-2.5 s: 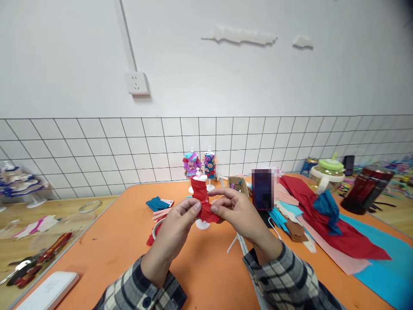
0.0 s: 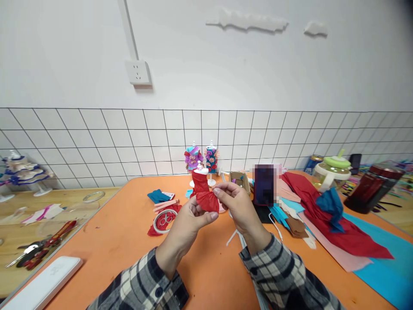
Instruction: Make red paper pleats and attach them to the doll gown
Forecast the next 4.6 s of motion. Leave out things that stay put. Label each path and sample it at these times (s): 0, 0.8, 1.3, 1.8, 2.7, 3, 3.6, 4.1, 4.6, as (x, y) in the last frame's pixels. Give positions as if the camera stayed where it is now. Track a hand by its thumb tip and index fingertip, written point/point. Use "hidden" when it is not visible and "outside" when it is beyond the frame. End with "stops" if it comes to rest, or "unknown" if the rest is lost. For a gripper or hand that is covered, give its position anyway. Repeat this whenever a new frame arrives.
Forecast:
left hand: (220, 214)/(214, 197) (184, 185)/(184, 176) (200, 190)/(202, 176) (203, 190)/(205, 185) (203, 190)/(204, 185) (203, 189)/(205, 184) (201, 189)/(203, 183) (202, 190)/(197, 176) (171, 222)/(173, 221)
right hand: (213, 190)/(214, 190) (212, 196)/(223, 193) (203, 196)/(216, 195) (206, 195)/(216, 195) (206, 196)/(211, 196) (205, 203)/(200, 201) (211, 204)/(196, 198) (245, 211)/(236, 208) (248, 229)/(251, 235)

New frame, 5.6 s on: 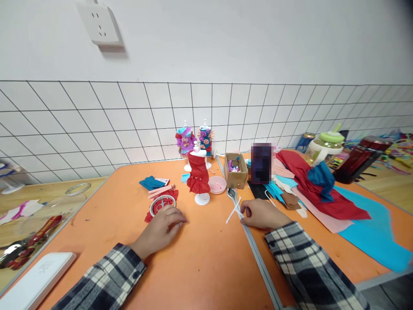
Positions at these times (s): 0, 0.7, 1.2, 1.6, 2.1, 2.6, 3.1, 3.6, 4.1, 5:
short white strip of double-sided tape: (237, 209) (228, 218) (206, 229) (203, 226) (213, 215) (204, 224) (203, 227) (206, 224) (205, 226) (203, 225)
left hand: (180, 223)/(186, 224) (194, 226)/(198, 219) (207, 231)/(207, 235) (204, 228)/(205, 231) (202, 230)/(202, 236) (204, 234)/(209, 237) (201, 234)/(204, 239) (202, 235)/(208, 241) (204, 236)/(209, 241) (201, 236)/(206, 239)
right hand: (245, 217)/(244, 213) (230, 215)/(229, 218) (211, 229)/(210, 231) (208, 225)/(209, 226) (219, 216)/(219, 217) (210, 229)/(207, 231) (208, 234)/(203, 234) (211, 232)/(206, 232) (211, 232)/(208, 232) (210, 234)/(204, 234)

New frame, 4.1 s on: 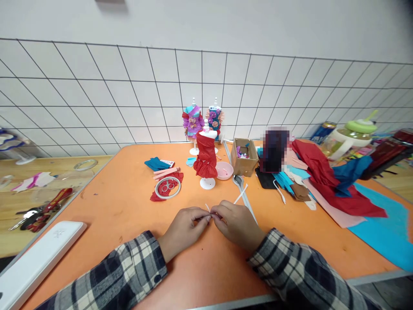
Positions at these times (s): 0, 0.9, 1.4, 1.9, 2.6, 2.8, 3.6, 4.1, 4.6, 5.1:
short white strip of double-sided tape: (208, 209) (207, 208) (208, 207) (205, 211) (208, 218) (207, 215) (206, 215) (211, 219) (213, 211) (214, 206)
left hand: (208, 219)/(212, 223) (205, 218)/(209, 222) (203, 219)/(209, 220) (203, 220)/(206, 225) (203, 222)/(207, 227) (202, 225)/(208, 229) (201, 227)/(209, 231) (206, 230)/(212, 235) (204, 219)/(205, 227) (203, 211)/(202, 215)
right hand: (215, 216)/(212, 215) (213, 217)/(208, 217) (212, 217)/(207, 216) (214, 218)/(207, 217) (211, 218)/(209, 219) (211, 215)/(212, 216) (212, 222)/(212, 222) (218, 213)/(217, 213) (220, 208)/(219, 208) (222, 207)/(220, 207)

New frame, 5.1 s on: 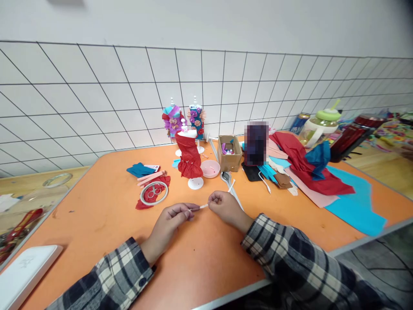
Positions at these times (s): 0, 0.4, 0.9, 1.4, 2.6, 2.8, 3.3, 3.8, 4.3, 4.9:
left hand: (191, 213)/(191, 217) (185, 206)/(186, 209) (187, 208)/(186, 211) (184, 207)/(184, 211) (187, 206)/(188, 194) (194, 214)/(197, 202) (193, 211)/(194, 212) (196, 215)/(198, 217) (198, 218)/(199, 215) (211, 226)/(213, 212)
right hand: (211, 206)/(210, 206) (212, 198)/(212, 199) (234, 148)/(230, 147) (228, 156)/(226, 153) (204, 202)/(201, 204) (201, 207)/(197, 209) (203, 204)/(196, 203) (200, 212)/(197, 214) (197, 212)/(194, 215) (234, 191)/(230, 193)

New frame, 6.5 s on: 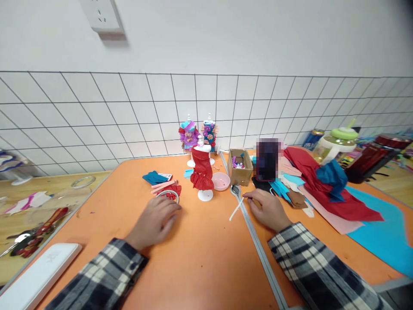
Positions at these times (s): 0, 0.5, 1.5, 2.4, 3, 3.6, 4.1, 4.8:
thin white tape roll: (168, 198) (164, 204) (164, 198) (157, 194) (166, 199) stops
rectangular piece of red paper: (170, 192) (170, 192) (170, 192) (172, 188) (154, 239) (197, 233) (193, 225) (180, 241)
left hand: (176, 218)/(182, 211) (163, 215)/(165, 215) (160, 208)/(160, 210) (154, 199)/(155, 201) (157, 210)/(165, 209) (194, 244)/(199, 238) (189, 231)/(191, 229) (191, 235)/(190, 238)
right hand: (251, 200)/(243, 198) (185, 213)/(178, 201) (176, 187)/(176, 187) (178, 187)/(180, 186) (164, 229)/(168, 230) (209, 212)/(205, 204) (203, 229)/(201, 232) (197, 230)/(188, 225)

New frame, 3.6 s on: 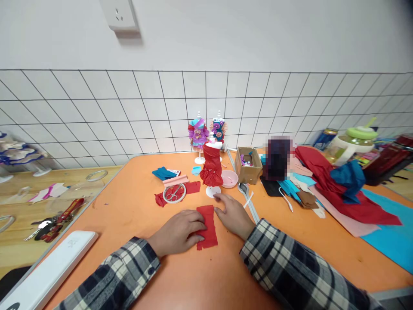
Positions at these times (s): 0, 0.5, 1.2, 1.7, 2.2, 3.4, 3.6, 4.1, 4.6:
rectangular piece of red paper: (206, 226) (202, 219) (191, 232) (147, 191) (156, 196) (180, 209) (185, 217) (188, 221) (190, 227)
small silver scissors: (174, 193) (174, 193) (174, 193) (174, 193) (170, 195) (218, 218) (218, 217) (219, 211) (212, 237)
left hand: (204, 237)/(208, 232) (198, 224)/(199, 223) (201, 228)/(199, 231) (147, 189)/(147, 186) (156, 190)/(160, 185) (182, 202)/(183, 198) (187, 207)/(189, 204) (194, 216)/(194, 206) (199, 223)/(198, 213)
right hand: (217, 208)/(213, 199) (212, 223)/(210, 226) (207, 223)/(198, 218) (173, 196)/(173, 196) (171, 195)/(169, 195) (226, 221)/(222, 220) (231, 220)/(225, 223) (224, 216)/(220, 216) (209, 251)/(212, 249)

